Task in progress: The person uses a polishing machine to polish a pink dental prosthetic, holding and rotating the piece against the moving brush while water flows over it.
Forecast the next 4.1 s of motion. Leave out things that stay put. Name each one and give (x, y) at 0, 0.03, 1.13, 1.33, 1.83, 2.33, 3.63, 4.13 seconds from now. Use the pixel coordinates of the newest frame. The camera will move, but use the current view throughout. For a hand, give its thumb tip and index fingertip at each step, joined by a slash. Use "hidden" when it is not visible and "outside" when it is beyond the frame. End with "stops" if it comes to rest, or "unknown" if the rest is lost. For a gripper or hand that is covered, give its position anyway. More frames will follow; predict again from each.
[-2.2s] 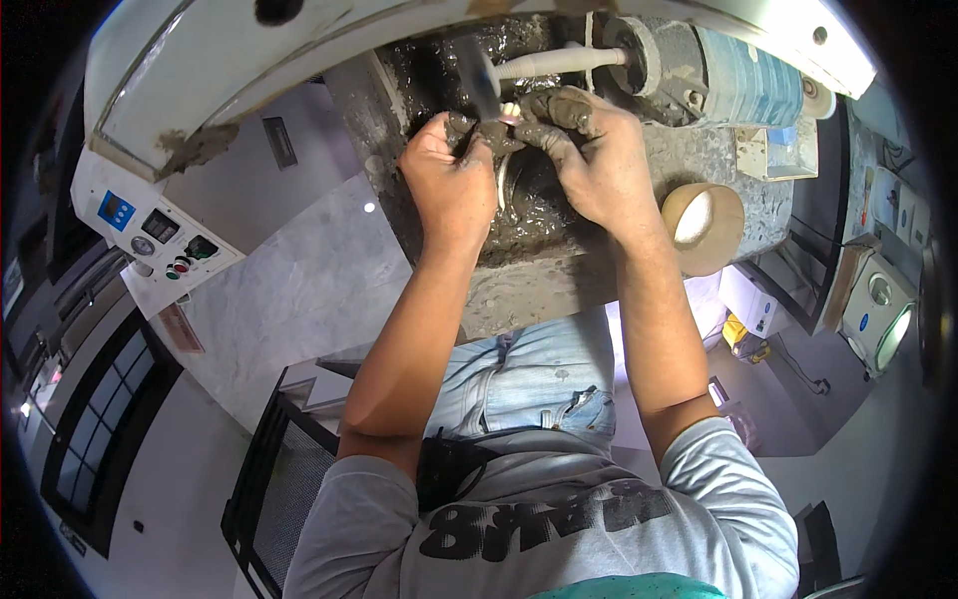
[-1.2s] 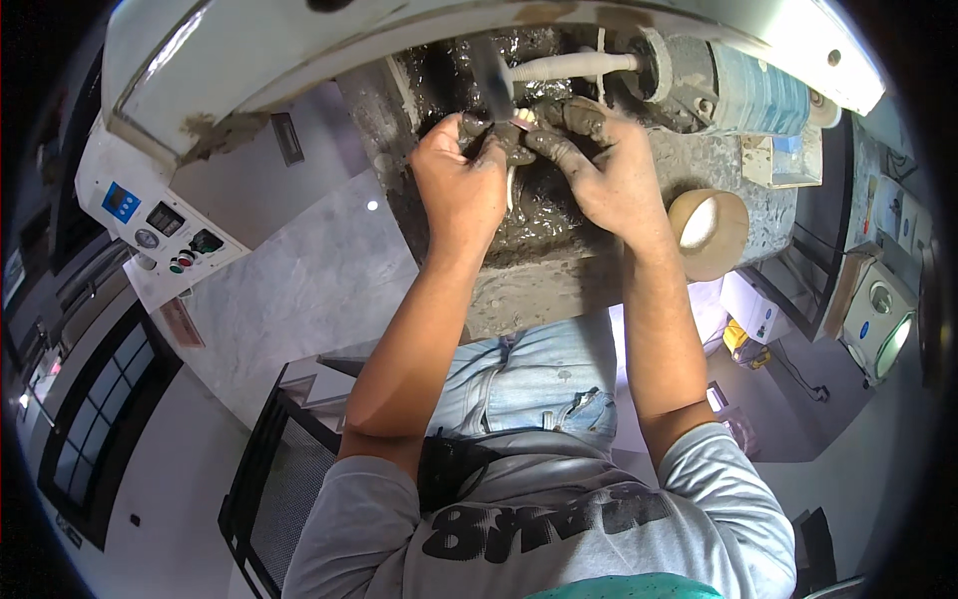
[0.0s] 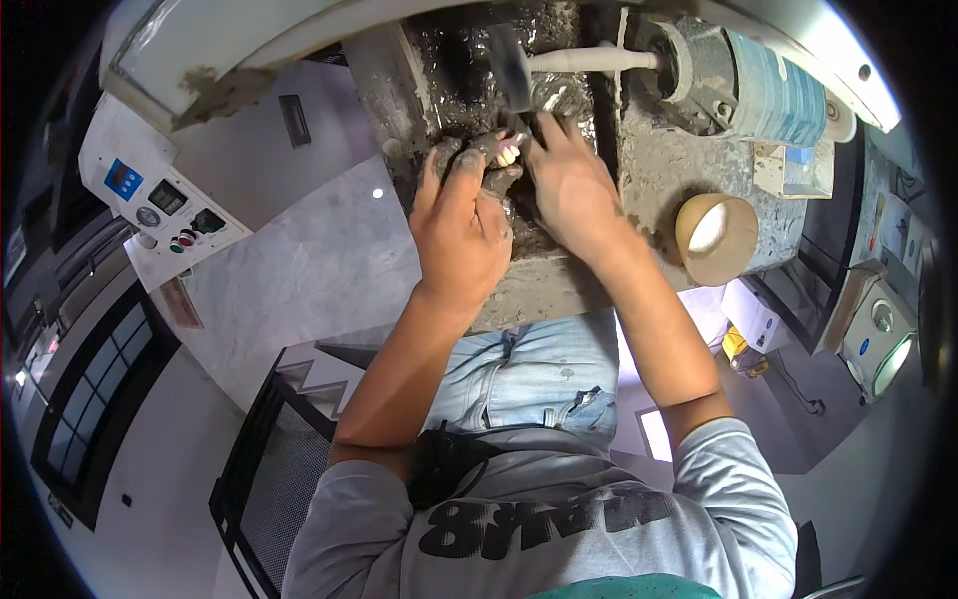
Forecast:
pink denture with white teeth: (506, 151) (506, 150) (518, 122) stops
left hand: (471, 179)/(486, 145) (471, 180)/(486, 145) (488, 138)/(493, 116) (500, 146)/(511, 120) (483, 137)/(486, 111) (506, 138)/(511, 118) (463, 133)/(485, 90) (496, 144)/(503, 115)
right hand: (544, 170)/(532, 131) (542, 176)/(530, 143) (563, 143)/(550, 120) (567, 142)/(555, 119) (559, 140)/(547, 119) (563, 144)/(551, 121) (553, 151)/(541, 126) (561, 137)/(553, 113)

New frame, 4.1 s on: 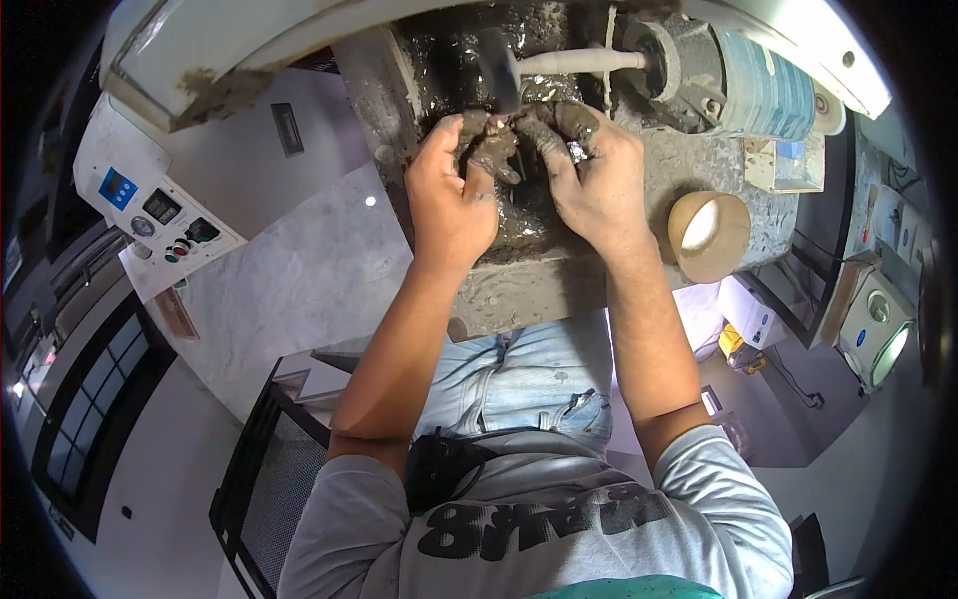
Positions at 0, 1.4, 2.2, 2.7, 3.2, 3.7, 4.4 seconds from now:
pink denture with white teeth: (500, 123) (517, 121) (489, 150) (493, 160) (531, 185) (521, 158) (499, 119)
left hand: (484, 150)/(490, 121) (476, 158)/(486, 117) (444, 181)/(464, 143) (451, 185)/(472, 147) (477, 199)/(501, 163) (464, 188)/(490, 137) (457, 149)/(472, 97)
right hand: (548, 141)/(539, 117) (553, 141)/(544, 118) (541, 160)/(547, 128) (551, 217)/(539, 205) (568, 226)/(561, 221) (552, 171)/(545, 138) (540, 141)/(535, 116)

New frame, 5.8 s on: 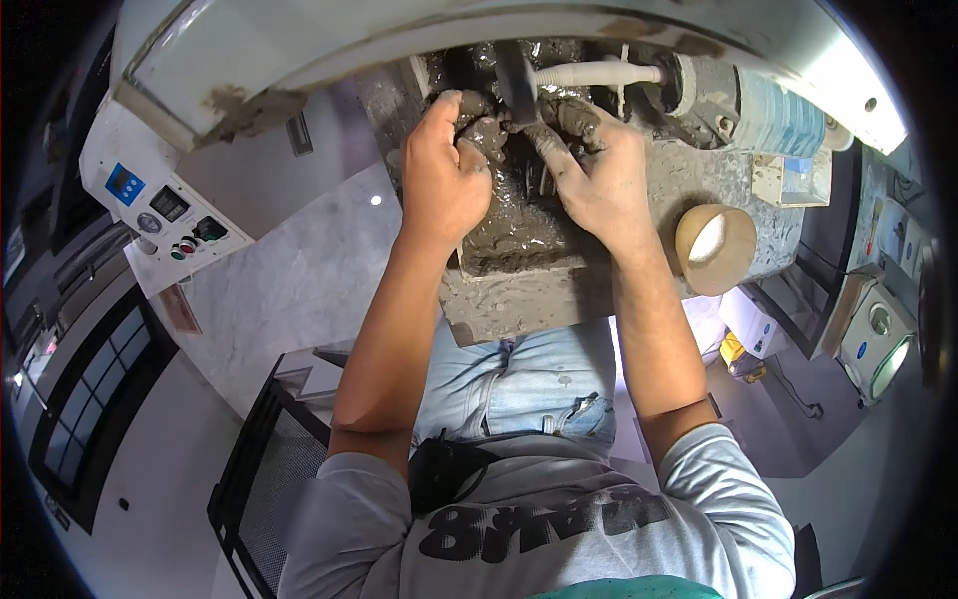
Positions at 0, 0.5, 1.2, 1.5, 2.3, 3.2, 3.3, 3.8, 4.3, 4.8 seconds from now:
pink denture with white teeth: (512, 123) (518, 124) (522, 123) (516, 123) (544, 135) (534, 130) (532, 128) (549, 121) (509, 164) (536, 161)
left hand: (456, 146)/(475, 99) (465, 146)/(480, 99) (467, 157)/(483, 107) (479, 152)/(490, 117) (497, 149)/(497, 122) (510, 161)/(496, 110) (511, 162)/(495, 112) (521, 161)/(504, 114) (471, 176)/(462, 145) (487, 179)/(490, 151)
right hand: (547, 145)/(542, 120) (549, 145)/(545, 120) (554, 140)/(550, 117) (553, 138)/(547, 117) (561, 150)/(559, 127) (564, 142)/(558, 121) (562, 140)/(557, 119) (566, 133)/(562, 116) (528, 268)/(543, 228) (561, 197)/(558, 161)

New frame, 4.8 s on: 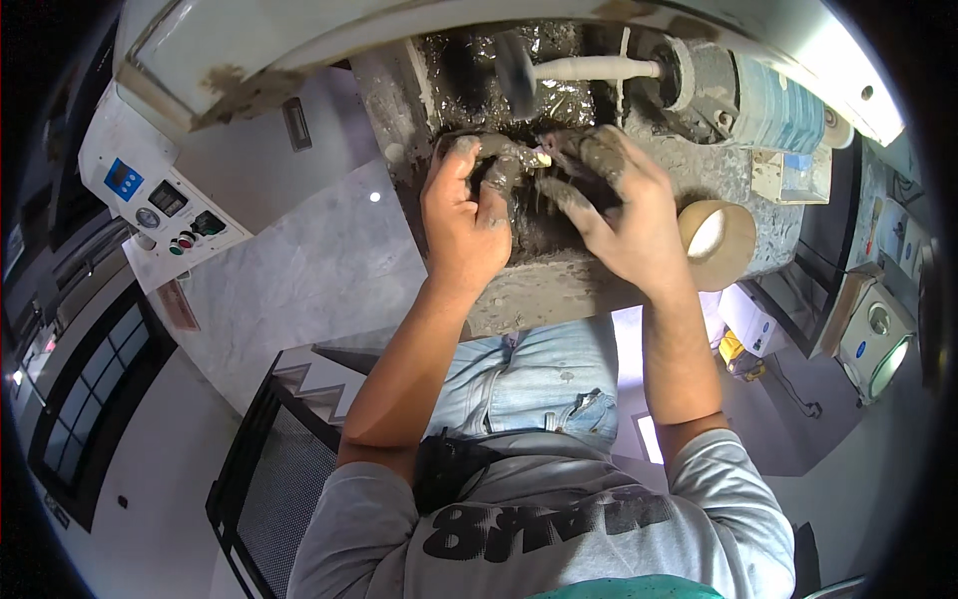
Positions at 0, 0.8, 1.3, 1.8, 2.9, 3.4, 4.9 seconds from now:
pink denture with white teeth: (540, 156) (549, 125) (525, 145) (530, 147) (549, 176) (525, 152) (531, 149)
left hand: (492, 174)/(494, 146) (505, 151)/(506, 116) (531, 166)/(525, 129) (520, 183)/(521, 141) (525, 173)/(532, 135) (518, 164)/(525, 140) (510, 158)/(509, 133)
right hand: (565, 192)/(563, 156) (563, 159)/(564, 122) (558, 187)/(551, 151) (584, 181)/(577, 144) (575, 208)/(570, 175) (575, 201)/(560, 154) (589, 195)/(571, 152)

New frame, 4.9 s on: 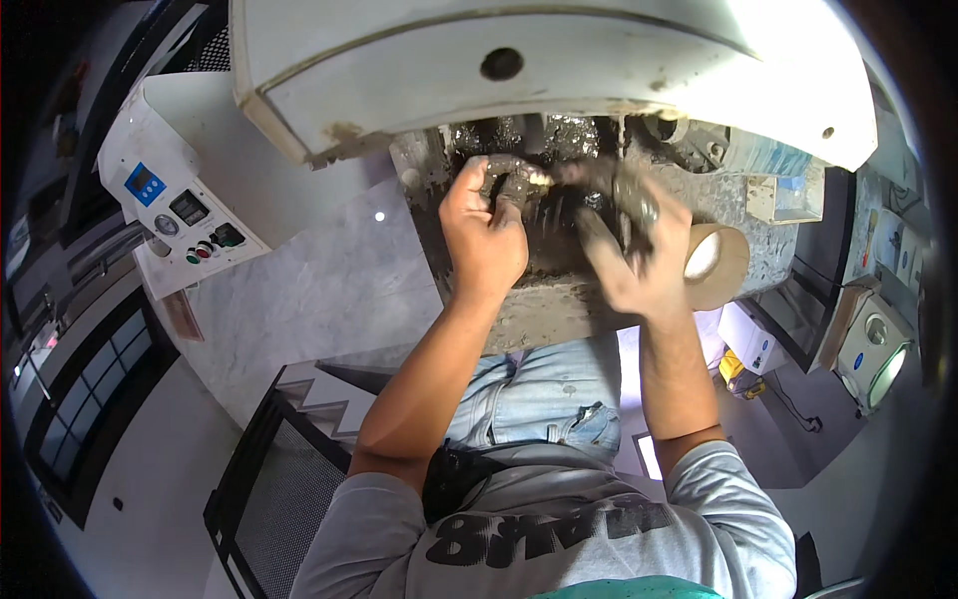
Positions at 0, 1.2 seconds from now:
pink denture with white teeth: (537, 177) (547, 154)
left hand: (518, 185)/(518, 162) (517, 168)/(520, 140)
right hand: (590, 221)/(574, 181) (581, 172)/(570, 146)

